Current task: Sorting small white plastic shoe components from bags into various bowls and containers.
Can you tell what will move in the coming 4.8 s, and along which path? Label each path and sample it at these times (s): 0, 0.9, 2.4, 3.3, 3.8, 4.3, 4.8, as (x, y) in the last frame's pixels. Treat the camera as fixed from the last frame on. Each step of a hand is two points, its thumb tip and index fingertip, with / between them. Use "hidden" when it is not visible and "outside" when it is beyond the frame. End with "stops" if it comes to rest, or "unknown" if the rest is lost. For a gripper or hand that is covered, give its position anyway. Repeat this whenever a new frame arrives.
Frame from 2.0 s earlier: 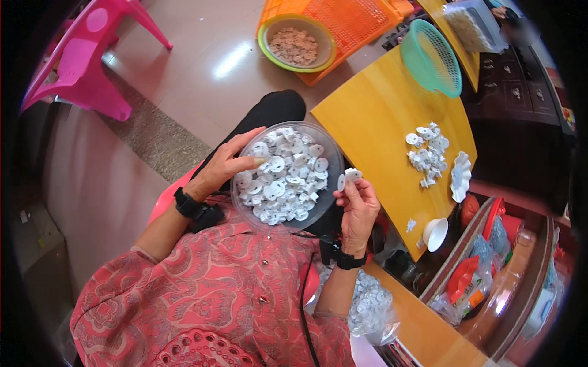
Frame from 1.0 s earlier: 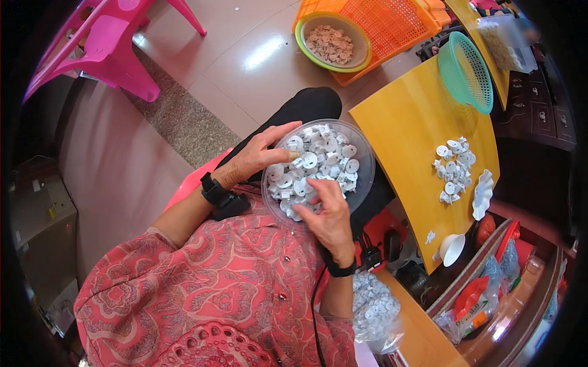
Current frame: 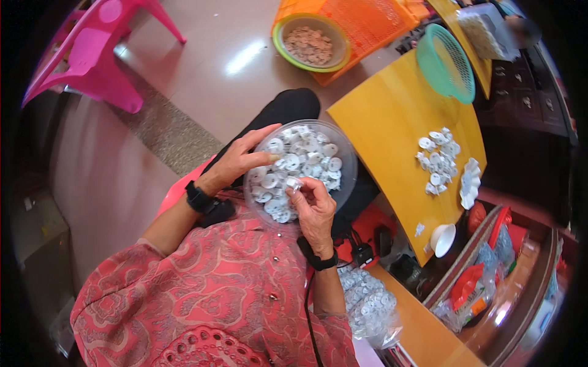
white plastic shoe component: (293, 184) (441, 175) hidden hidden hidden hidden hidden
small bunch of white plastic discs: hidden hidden hidden hidden (304, 193) (323, 189) (426, 176)
right hand: (292, 190)/(299, 182) (439, 173)/(443, 174) (337, 173)/(344, 167) (300, 189)/(310, 167) (293, 195)/(304, 187) (326, 189)/(327, 189) (428, 179)/(427, 181)

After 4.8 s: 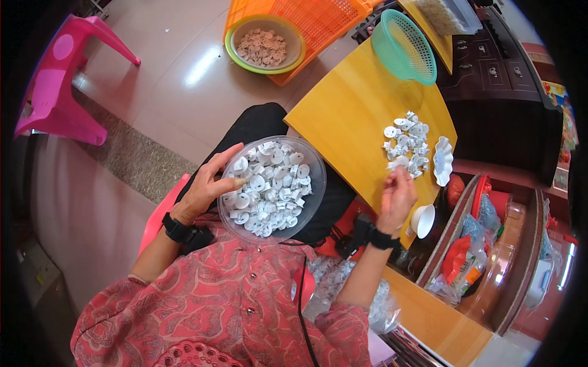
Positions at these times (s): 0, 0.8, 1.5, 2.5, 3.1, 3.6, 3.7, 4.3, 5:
right hand: (401, 167)/(400, 169) (277, 178)/(287, 167) (265, 187)/(272, 185) (301, 191)/(314, 185) (304, 194)/(314, 187) (304, 195)/(314, 187) (311, 194)/(321, 187) (385, 171)/(390, 169) (293, 209)/(302, 195)

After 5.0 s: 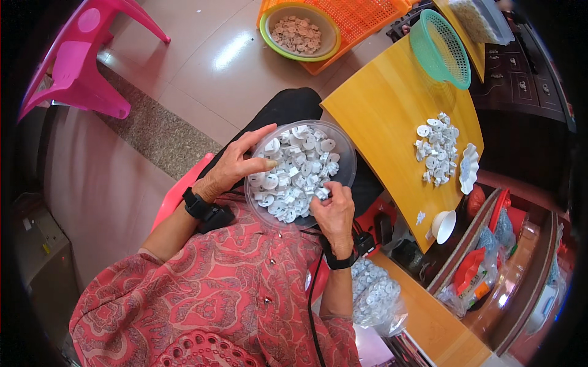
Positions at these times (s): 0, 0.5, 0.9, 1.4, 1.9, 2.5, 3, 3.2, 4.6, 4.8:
white plastic shoe component: (322, 193) (404, 173) hidden hidden hidden hidden hidden hidden hidden hidden
small bunch of white plastic discs: hidden hidden hidden hidden (322, 173) (378, 172) (405, 169) (437, 161) hidden hidden
small bunch of white plastic discs: hidden hidden hidden hidden hidden hidden hidden hidden (354, 169) (408, 165)
right hand: (317, 198)/(327, 185) (399, 176)/(409, 169) (418, 165)/(423, 161) (316, 178)/(329, 165) (318, 178)/(327, 168) (379, 178)/(384, 167) (411, 175)/(415, 167) (443, 167)/(442, 163) (356, 174)/(359, 176) (411, 167)/(412, 169)

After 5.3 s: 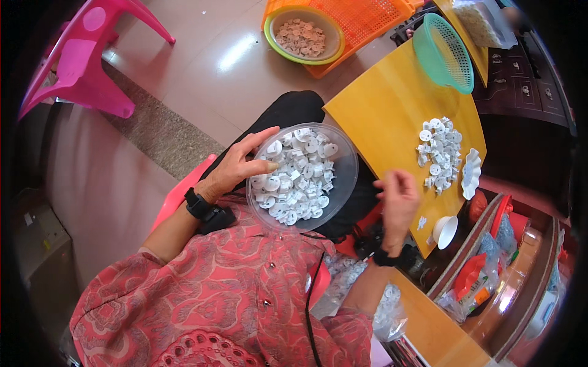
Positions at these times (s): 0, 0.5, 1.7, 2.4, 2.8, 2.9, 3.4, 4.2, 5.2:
white plastic shoe component: hidden (313, 192) (440, 166) hidden hidden hidden hidden hidden hidden
right hand: (389, 174)/(391, 171) (311, 193)/(318, 187) (440, 164)/(446, 168) (289, 211)/(299, 191) (292, 201)/(301, 191) (294, 204)/(301, 195) (293, 206)/(304, 188) (363, 182)/(367, 176) (286, 190)/(293, 168)

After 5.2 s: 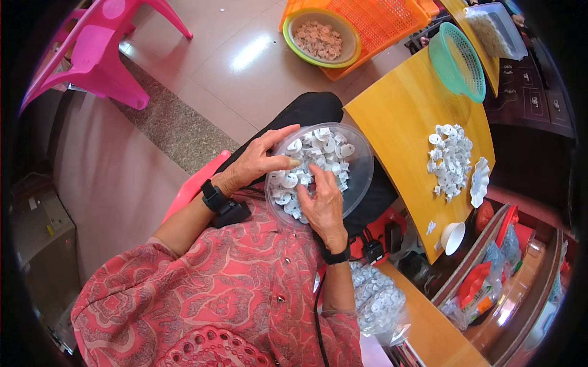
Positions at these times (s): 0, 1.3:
right hand: (301, 187)/(310, 167) (410, 168)/(413, 164)

